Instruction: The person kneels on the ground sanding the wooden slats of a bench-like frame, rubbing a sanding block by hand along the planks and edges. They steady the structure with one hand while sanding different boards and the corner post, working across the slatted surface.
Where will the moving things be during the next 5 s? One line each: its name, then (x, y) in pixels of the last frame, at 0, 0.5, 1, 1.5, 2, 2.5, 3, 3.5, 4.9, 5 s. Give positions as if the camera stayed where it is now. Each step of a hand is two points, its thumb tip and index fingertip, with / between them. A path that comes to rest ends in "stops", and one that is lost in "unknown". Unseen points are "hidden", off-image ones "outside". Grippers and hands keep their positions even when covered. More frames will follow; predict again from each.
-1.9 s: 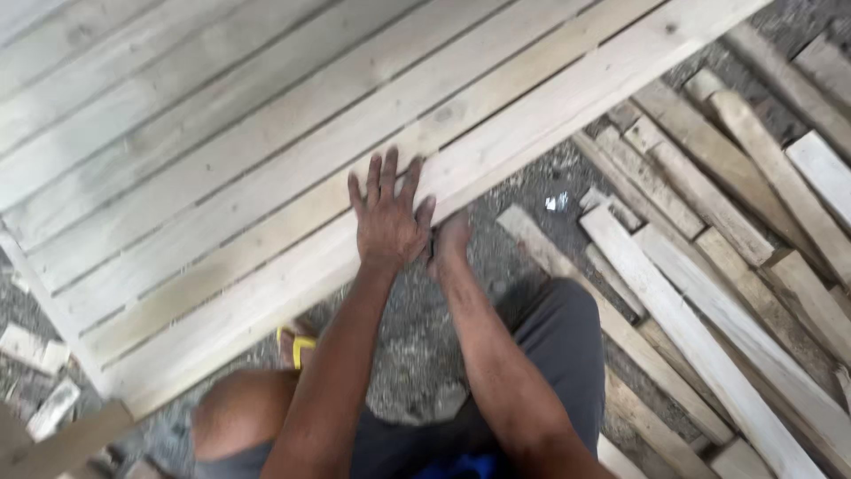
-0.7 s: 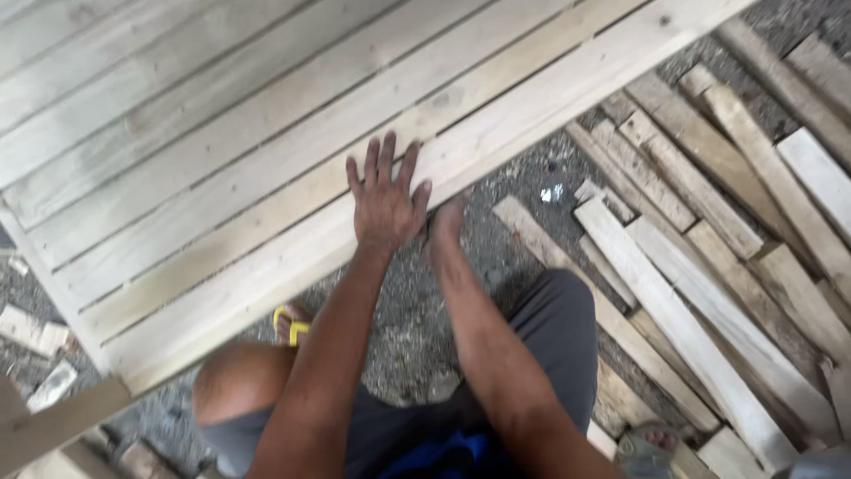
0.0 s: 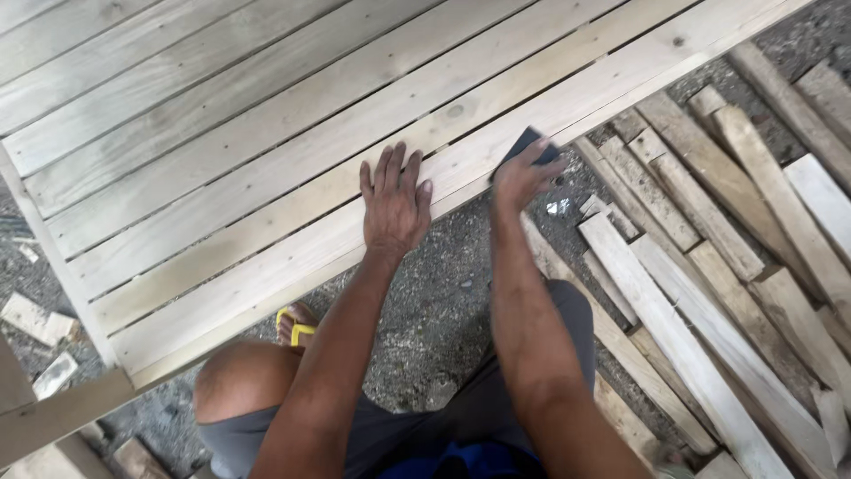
dark sanding block: (527, 152) (522, 156) (448, 202) (524, 154) (595, 119) (533, 153) (589, 123) (676, 84) (592, 132) (598, 144)
left hand: (426, 184)/(414, 155) (422, 180)/(407, 156) (432, 189)/(409, 156) (435, 188)/(412, 155) (491, 160)/(469, 120) (493, 158)/(470, 116) (519, 133)/(492, 86) (616, 73)/(608, 19) (631, 64)/(627, 9) (632, 64)/(628, 9)
right hand: (542, 140)/(564, 161) (534, 138)/(564, 157) (433, 189)/(477, 193) (531, 141)/(558, 153) (609, 94)/(627, 116) (536, 138)/(561, 155) (602, 105)/(624, 124) (707, 60)/(711, 86) (611, 121)/(629, 140) (615, 136)/(606, 149)

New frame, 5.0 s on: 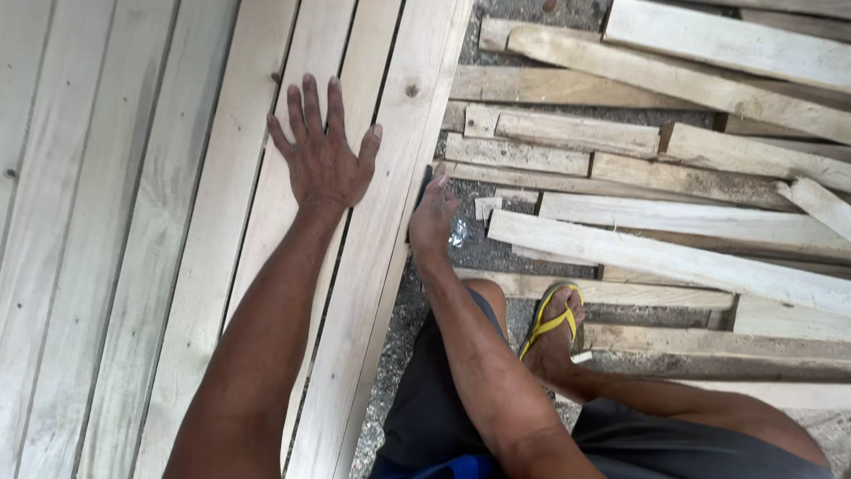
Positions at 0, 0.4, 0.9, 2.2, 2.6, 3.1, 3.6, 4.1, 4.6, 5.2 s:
dark sanding block: (424, 190) hidden hidden (419, 153) (433, 150) (441, 154) (436, 178) (427, 193) (427, 158) (426, 116)
right hand: (430, 183)/(436, 178) (439, 172)/(410, 188) (433, 161)/(409, 176) (379, 170)/(458, 115) (402, 153)/(454, 138) (437, 163)/(436, 159) (428, 184)/(438, 184) (418, 195)/(439, 172) (421, 194)/(422, 182) (417, 121)/(448, 91)

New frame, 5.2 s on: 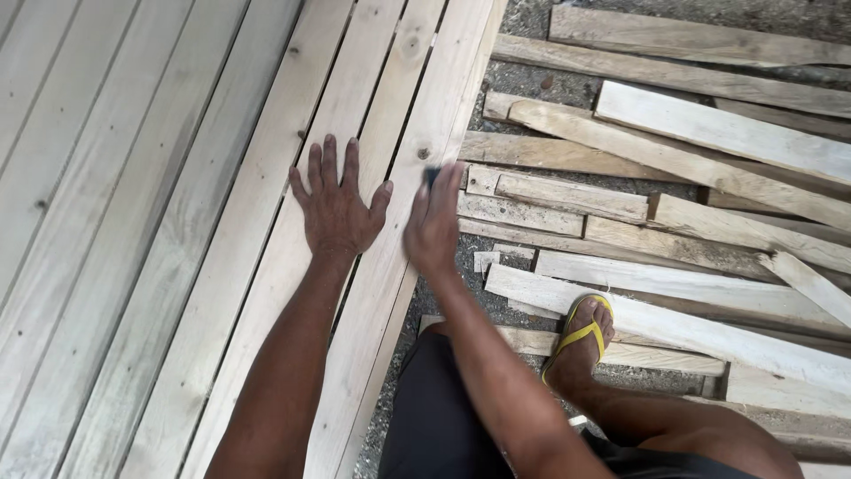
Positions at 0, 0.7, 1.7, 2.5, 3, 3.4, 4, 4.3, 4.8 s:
dark sanding block: (433, 180) (449, 143) (452, 105) (478, 51) (455, 68) (451, 118) (471, 100) (476, 94) (466, 105)
left hand: (389, 184)/(349, 142) (384, 186)/(344, 144) (379, 189)/(331, 153) (377, 187)/(317, 151) stops
right hand: (426, 184)/(455, 159) (438, 146)/(467, 124) (434, 128)/(445, 89) (467, 92)/(463, 38) (441, 95)/(455, 39) (420, 132)/(465, 103) (443, 98)/(484, 90) (457, 89)/(478, 84) (476, 78)/(469, 92)

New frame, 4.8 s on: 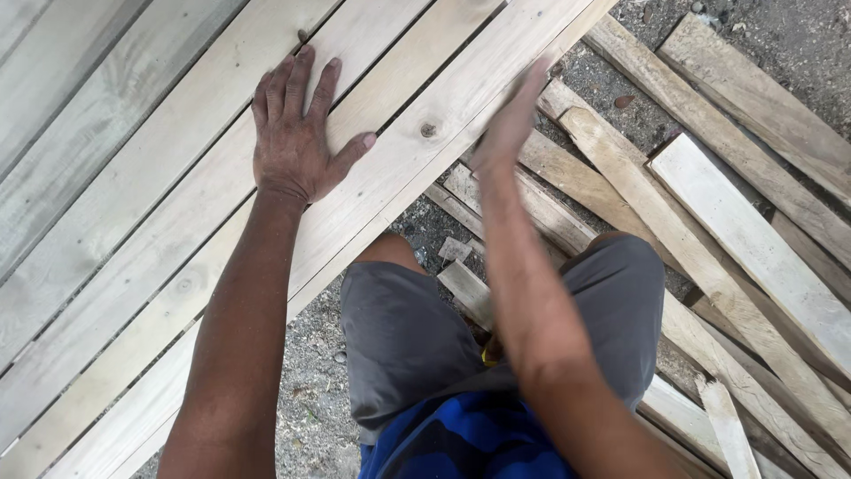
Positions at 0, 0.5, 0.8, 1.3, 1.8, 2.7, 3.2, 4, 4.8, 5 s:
dark sanding block: (517, 92) (499, 100) (489, 105) (517, 75) (500, 103) (392, 161) (319, 158) (229, 116) (201, 127) (128, 210)
left hand: (377, 139)/(330, 64) (376, 138)/(331, 63) (378, 137)/(333, 60) (380, 135)/(335, 60) (379, 137)/(335, 62) (291, 177)/(222, 147) (263, 178)/(221, 150) (167, 323)/(111, 329) (180, 268)/(128, 294) (176, 269)/(128, 297)
right hand: (541, 69)/(533, 74) (493, 99)/(513, 98) (443, 104)/(519, 98) (458, 66)/(548, 63) (423, 99)/(523, 82) (354, 195)/(400, 132) (311, 170)/(313, 125) (239, 117)/(236, 104) (201, 139)/(200, 126) (129, 222)/(127, 207)

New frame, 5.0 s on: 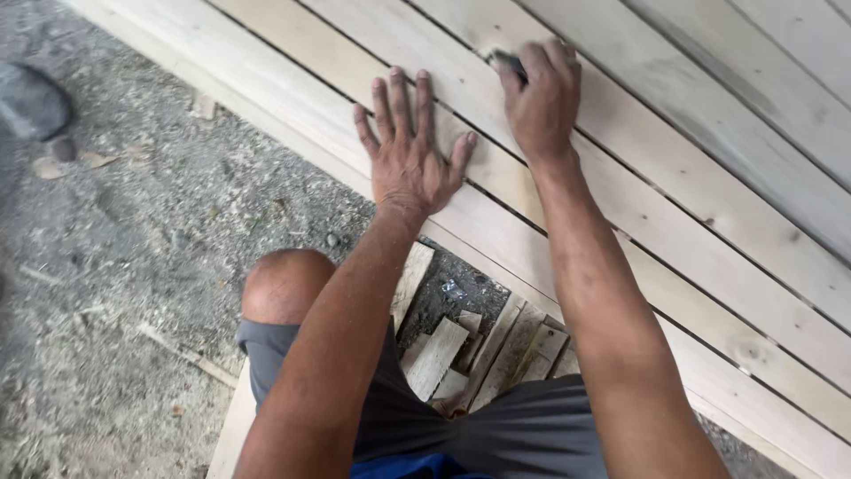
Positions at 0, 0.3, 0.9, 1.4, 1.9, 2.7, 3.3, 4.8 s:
dark sanding block: (511, 67) (550, 96) (546, 89) (592, 134) (732, 239) (688, 216) (695, 218) (715, 345)
left hand: (469, 133)/(418, 74) (469, 132)/(420, 74) (472, 133)/(420, 74) (472, 132)/(414, 68) (544, 175)/(488, 113) (627, 233)/(595, 167) (627, 233)/(598, 168) (621, 233)/(585, 162)
right hand: (496, 65)/(514, 66) (539, 89)/(555, 95) (534, 91)/(555, 88) (580, 135)/(598, 137) (723, 234)/(732, 238) (674, 216)/(697, 221) (685, 217)/(701, 222) (693, 355)/(716, 324)

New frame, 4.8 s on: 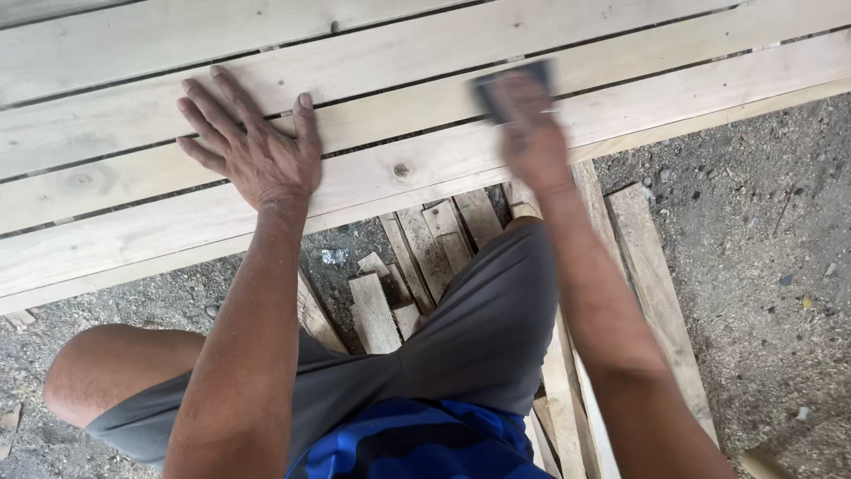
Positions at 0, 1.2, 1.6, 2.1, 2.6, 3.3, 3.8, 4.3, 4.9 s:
dark sanding block: (513, 90) (592, 111) (497, 153) (530, 158) (494, 164) (575, 131) (614, 135) (552, 183) (597, 154)
left hand: (305, 95)/(215, 71) (301, 95)/(206, 69) (292, 93)/(202, 68) (494, 114)/(450, 53) (491, 111)/(447, 50) (482, 111)/(458, 43) (507, 63)/outside (503, 38)/outside (530, 90)/(525, 24)
right hand: (514, 116)/(490, 74) (573, 132)/(575, 97) (489, 193)/(490, 157) (517, 190)/(528, 156) (473, 199)/(475, 168) (558, 155)/(552, 118) (589, 154)/(612, 121) (560, 202)/(561, 192) (630, 141)/(620, 171)

